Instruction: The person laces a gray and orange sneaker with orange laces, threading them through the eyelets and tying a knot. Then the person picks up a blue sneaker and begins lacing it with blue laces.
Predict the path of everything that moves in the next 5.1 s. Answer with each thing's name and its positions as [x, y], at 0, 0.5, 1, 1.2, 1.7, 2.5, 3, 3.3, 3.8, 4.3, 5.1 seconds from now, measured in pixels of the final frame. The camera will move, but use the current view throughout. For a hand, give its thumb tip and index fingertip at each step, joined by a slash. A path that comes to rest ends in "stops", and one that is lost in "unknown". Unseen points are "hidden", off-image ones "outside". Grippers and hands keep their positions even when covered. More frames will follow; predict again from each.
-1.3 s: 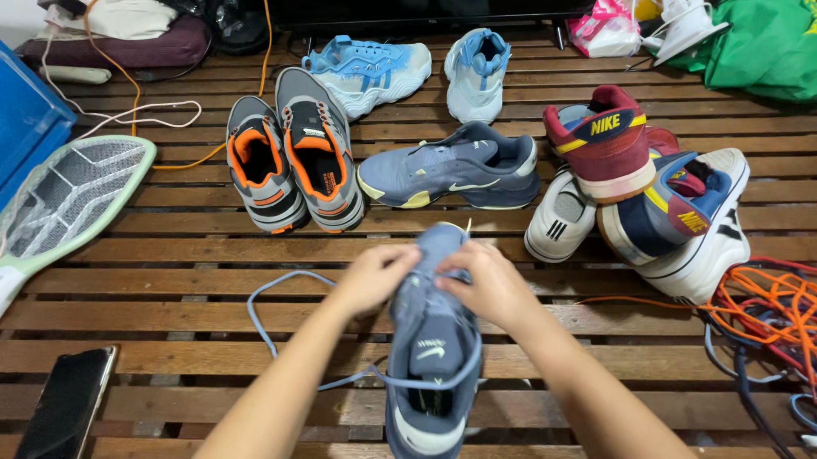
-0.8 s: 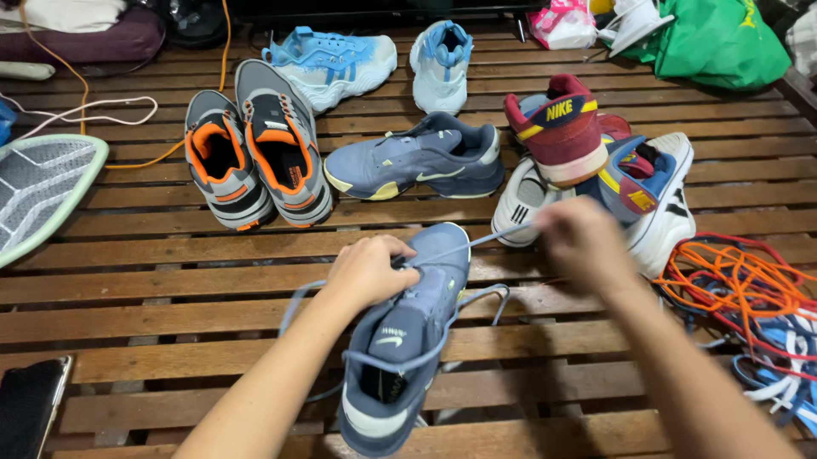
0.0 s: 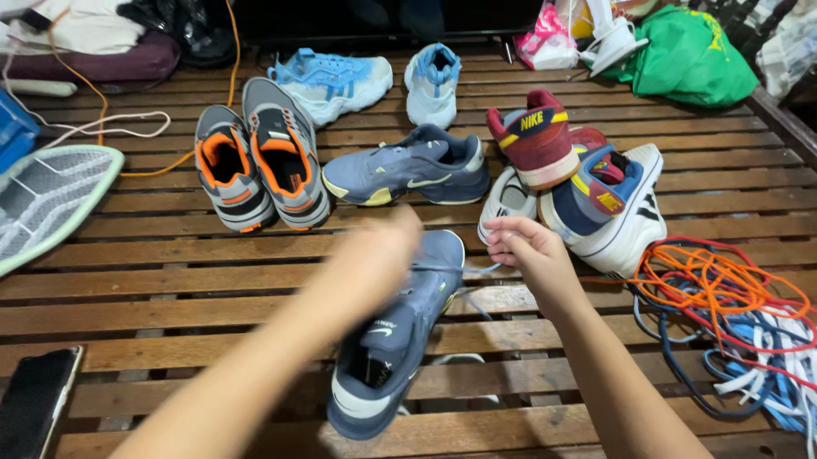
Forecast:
blue shoelace: [466, 273] [393, 259] [404, 250] [384, 248] [371, 284] stops
left hand: [396, 257]/[395, 249] [412, 270]/[390, 269] [387, 255]/[368, 238] [392, 195]/[395, 183] [386, 213]/[395, 211] [391, 247]/[390, 243] [398, 257]/[399, 256] [402, 258]/[398, 258] [404, 261]/[401, 259] stops
right hand: [504, 233]/[489, 225] [432, 275]/[434, 265] [446, 248]/[453, 243] [389, 265]/[389, 249] [415, 222]/[399, 217] [408, 234]/[404, 257] [413, 269]/[426, 257] [429, 264]/[427, 258] [429, 266]/[427, 258] [429, 264]/[423, 259] [420, 253]/[422, 256]

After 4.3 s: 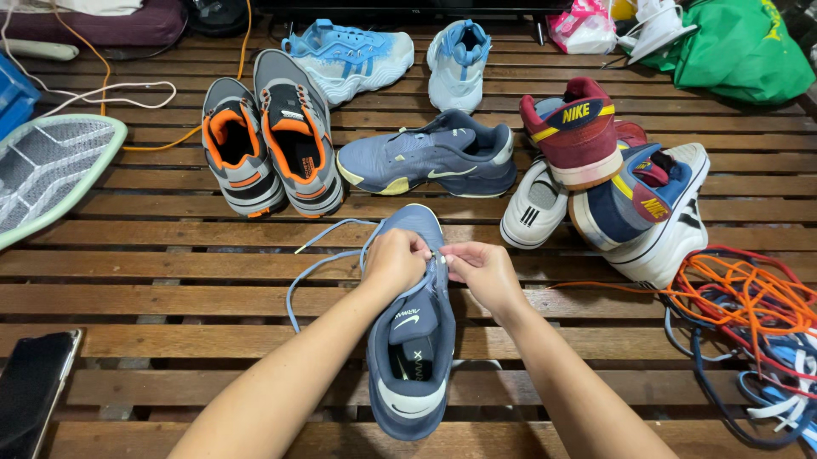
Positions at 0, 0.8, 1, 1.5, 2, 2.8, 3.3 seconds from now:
blue shoelace: [389, 273] [392, 272] [411, 262] [443, 247] [419, 254] [444, 256] [447, 265]
left hand: [427, 252]/[426, 254] [429, 250]/[423, 249] [408, 238]/[415, 237] [400, 235]/[408, 233] [403, 254]/[405, 238] [366, 220]/[368, 220] [385, 157]/[388, 173]
right hand: [449, 257]/[442, 251] [441, 245]/[442, 248] [493, 217]/[487, 220] [763, 161]/[757, 166] [441, 254]/[451, 255] [602, 222]/[610, 221] [553, 30]/[535, 23]

